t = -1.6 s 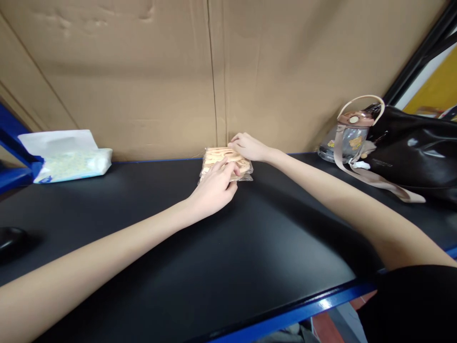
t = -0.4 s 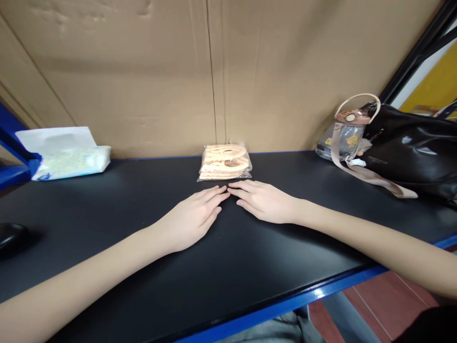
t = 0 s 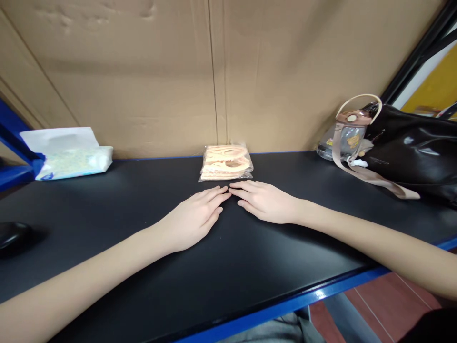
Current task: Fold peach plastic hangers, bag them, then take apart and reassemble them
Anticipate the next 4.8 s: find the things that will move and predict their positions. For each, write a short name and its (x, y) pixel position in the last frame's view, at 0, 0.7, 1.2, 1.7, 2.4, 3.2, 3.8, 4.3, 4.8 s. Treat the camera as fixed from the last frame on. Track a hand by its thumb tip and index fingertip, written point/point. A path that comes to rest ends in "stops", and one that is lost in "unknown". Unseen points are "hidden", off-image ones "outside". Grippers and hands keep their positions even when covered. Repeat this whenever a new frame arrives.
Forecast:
clear plastic bag: (226, 158) (226, 158) (228, 157) (236, 157) (234, 156) (245, 231) (149, 228) (204, 227) (298, 242)
bunch of folded peach hangers: (226, 158) (226, 158) (227, 158) (229, 158) (230, 158) (237, 229) (240, 226) (224, 223) (224, 223)
left hand: (221, 208)/(229, 193) (224, 208)/(229, 199) (206, 160)/(205, 159) (222, 154)/(212, 157) (216, 152)/(212, 156) (212, 197)/(225, 196) (126, 192)/(129, 176) (169, 153)/(172, 145) (253, 199)/(252, 200)
right hand: (238, 203)/(229, 191) (237, 190)/(230, 186) (238, 152)/(241, 160) (256, 147)/(252, 150) (242, 145)/(241, 152) (249, 200)/(248, 188) (250, 206)/(253, 189) (272, 151)/(271, 160) (272, 170)/(277, 179)

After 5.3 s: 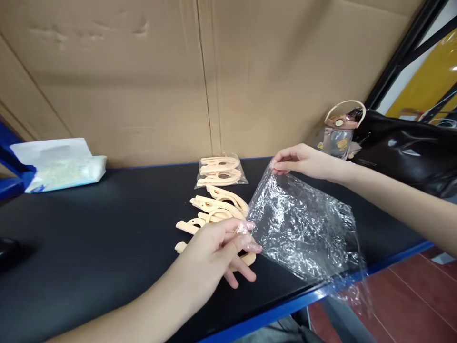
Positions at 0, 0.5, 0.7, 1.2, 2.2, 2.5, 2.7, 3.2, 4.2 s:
clear plastic bag: (307, 232) (305, 166) (299, 164) stops
clear plastic bag: (221, 171) (221, 171) (221, 171) (221, 171) (226, 171) (224, 163) (222, 156) (213, 198) (204, 203)
bunch of folded peach hangers: (219, 171) (219, 171) (219, 171) (219, 171) (225, 172) (223, 163) (220, 157) (212, 198) (197, 205)
left hand: (251, 235)/(255, 230) (269, 283)/(284, 267) (239, 237)/(246, 219) (211, 193)/(212, 182) (213, 155)/(209, 157) (209, 143)/(210, 146) (219, 146)/(223, 145) (216, 186)/(214, 170) (199, 196)/(191, 180)
right hand: (271, 167)/(272, 171) (274, 151)/(273, 153) (277, 150)/(272, 149) (287, 165)/(287, 163) (238, 161)/(242, 166) (225, 162)/(235, 151) (231, 155)/(237, 143) (231, 188)/(239, 189) (261, 179)/(261, 179)

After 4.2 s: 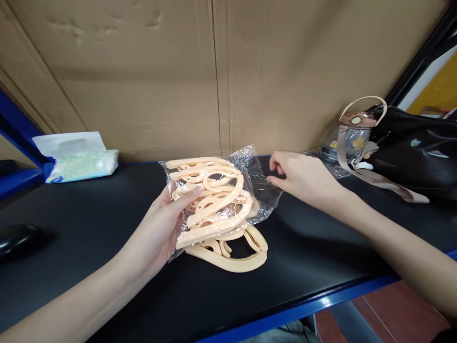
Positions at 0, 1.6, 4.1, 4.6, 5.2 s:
clear plastic bag: (221, 198) (183, 161) hidden (310, 169) (308, 168)
bunch of folded peach hangers: (212, 200) (237, 198) (242, 199) stops
left hand: (211, 191)/(201, 175) (143, 150)/(151, 151) unknown
right hand: (272, 176)/(273, 176) (248, 188)/(254, 197) unknown

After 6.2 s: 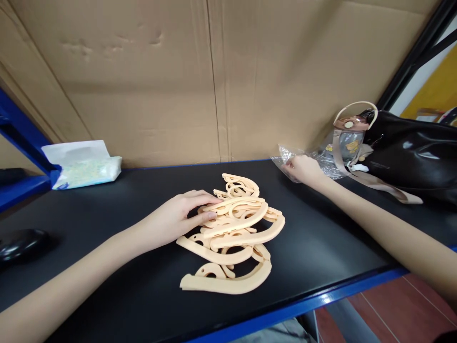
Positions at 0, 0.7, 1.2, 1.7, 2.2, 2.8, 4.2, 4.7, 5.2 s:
clear plastic bag: (306, 165) (297, 158) stops
peach folding hanger: (241, 184) (240, 177) (254, 167) (319, 186) (321, 228) (331, 196) (214, 149) (219, 157) (211, 150)
peach hanger end clip: hidden hidden hidden (265, 127) (245, 205) (247, 181) hidden hidden hidden
peach hanger end clip: hidden hidden hidden hidden hidden hidden (198, 181) (200, 177) (206, 169)
left hand: (219, 214)/(224, 206) (216, 214)/(224, 204) (217, 212)/(224, 199) (245, 179)/(254, 190) (250, 185)/(239, 199) (255, 161)/(257, 182) (220, 153)/(219, 159) (229, 161)/(218, 160) (220, 145)/(209, 148)
right hand: (287, 163)/(290, 167) (240, 175)/(244, 180) (254, 144)/(254, 147) (285, 133)/(287, 142) (273, 175)/(269, 169) (269, 157)/(268, 161) (229, 150)/(228, 146) (236, 157)/(232, 162) (252, 156)/(253, 161)

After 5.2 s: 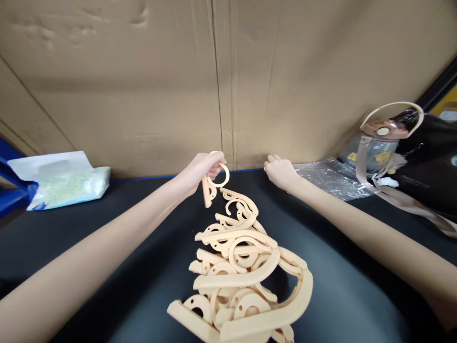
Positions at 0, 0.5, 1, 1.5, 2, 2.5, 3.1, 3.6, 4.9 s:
peach folding hanger: (216, 173) (226, 160) (235, 161) (236, 174) (237, 182) stops
peach folding hanger: (239, 205) (239, 205) (239, 205) (239, 205) (239, 205) (239, 205) (239, 205) (239, 205) (269, 153)
peach hanger end clip: (208, 192) (243, 172) (267, 177) (285, 180) (219, 160) (230, 173) (208, 186) (203, 190) (203, 190)
peach hanger arm: hidden hidden hidden (287, 170) (248, 145) (245, 159) (272, 177) (269, 178) hidden
left hand: (226, 161)/(212, 166) (222, 151)/(225, 152) (235, 154)/(240, 166) (241, 166)/(236, 170) (223, 150)/(231, 158) (237, 159)/(240, 171) (215, 172)/(211, 179) (202, 192)/(189, 184) (229, 146)/(233, 149)
right hand: (262, 167)/(262, 172) (231, 158)/(234, 164) (254, 157)/(245, 158) (261, 141)/(260, 151) (260, 143)/(263, 139) (252, 161)/(249, 162) (264, 165)/(271, 171) (275, 178)/(277, 175) (262, 135)/(257, 130)

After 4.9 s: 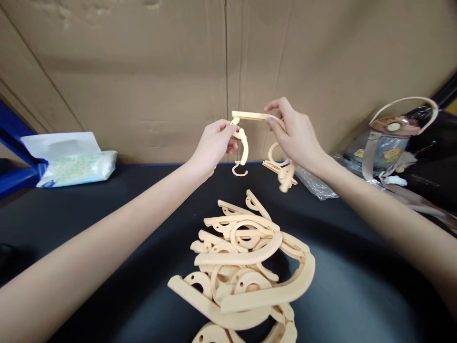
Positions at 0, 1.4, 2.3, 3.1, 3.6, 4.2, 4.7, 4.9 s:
peach folding hanger: (275, 138) (285, 151) (243, 132) (247, 161) (232, 168) (228, 160) (240, 143) (239, 144)
left hand: (234, 131)/(238, 134) (222, 135)/(223, 153) (232, 148)/(232, 145) (253, 159)/(253, 165) (252, 170)/(244, 171) (243, 152)/(236, 159) (239, 136)/(245, 150) (234, 140)/(237, 149)
right hand: (268, 121)/(263, 118) (292, 108)/(291, 112) (278, 134)/(273, 123) (250, 155)/(247, 161) (266, 158)/(258, 160) (259, 163)/(258, 166) (243, 148)/(249, 159) (253, 142)/(256, 153)

